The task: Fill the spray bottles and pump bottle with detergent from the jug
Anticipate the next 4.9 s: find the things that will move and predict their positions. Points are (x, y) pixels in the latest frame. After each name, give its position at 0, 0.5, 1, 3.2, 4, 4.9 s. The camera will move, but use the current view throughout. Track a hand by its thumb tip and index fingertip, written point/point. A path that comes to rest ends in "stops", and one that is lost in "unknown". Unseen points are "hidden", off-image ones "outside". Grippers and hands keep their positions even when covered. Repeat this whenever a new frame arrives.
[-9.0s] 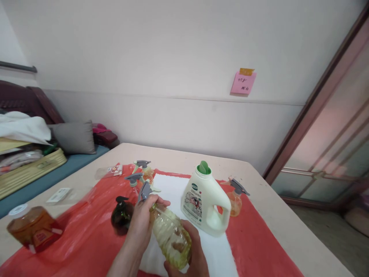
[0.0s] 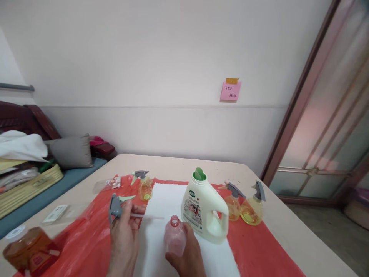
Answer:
pale green detergent jug: (204, 208) (204, 208) hidden (246, 228) stops
left hand: (131, 199)/(131, 205) (128, 196)/(129, 203) (128, 197)/(128, 203) (136, 199)/(138, 203) stops

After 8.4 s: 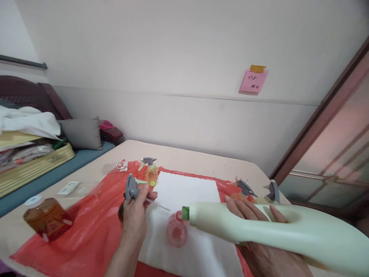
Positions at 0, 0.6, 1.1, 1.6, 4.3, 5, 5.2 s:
pink spray bottle: (176, 229) (176, 229) (176, 229) (176, 229) (177, 226) (186, 234) (184, 224)
grey trigger spray head with tube: (132, 189) (132, 188) (132, 188) hidden (162, 196) (162, 191) (154, 190)
pale green detergent jug: (270, 231) (270, 232) (270, 232) (270, 232) (216, 209) stops
right hand: (246, 230)/(226, 202) (247, 231)/(226, 201) (252, 233)/(226, 204) (251, 233)/(226, 203) (177, 241)/(184, 217) (201, 223)/(192, 223) (189, 240)/(198, 215)

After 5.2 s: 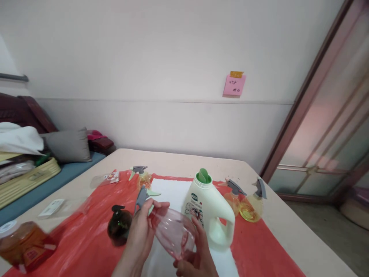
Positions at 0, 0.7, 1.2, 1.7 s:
pink spray bottle: (174, 233) (170, 239) (169, 236) (169, 240)
right hand: (179, 249)/(191, 221) (188, 233)/(178, 226) (178, 259)/(188, 219) (177, 266)/(184, 222)

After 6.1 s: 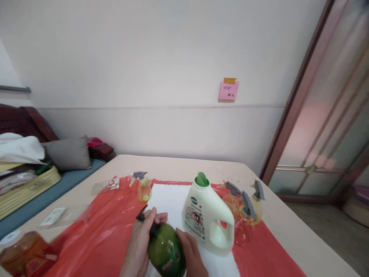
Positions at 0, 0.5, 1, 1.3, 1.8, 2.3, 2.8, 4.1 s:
pale green detergent jug: (208, 215) (208, 215) (208, 215) (208, 215) (206, 216) (224, 231) (255, 247) (249, 243)
dark green pump bottle: (167, 249) (169, 251) (175, 235) (170, 250) stops
black pump head with tube: (147, 220) (146, 223) (114, 221) (115, 220) (122, 219) stops
left hand: (157, 207)/(158, 223) (153, 207)/(153, 223) (117, 207)/(118, 211) (120, 205)/(120, 210) (128, 206)/(128, 211) (129, 206)/(129, 210) (128, 205)/(128, 209) (127, 206)/(126, 210)
right hand: (169, 268)/(176, 232) (175, 266)/(174, 232) (173, 255)/(184, 225) (174, 259)/(186, 235) (206, 208)/(210, 206) (230, 223)/(225, 217) (224, 248)/(220, 219) (211, 247)/(212, 214)

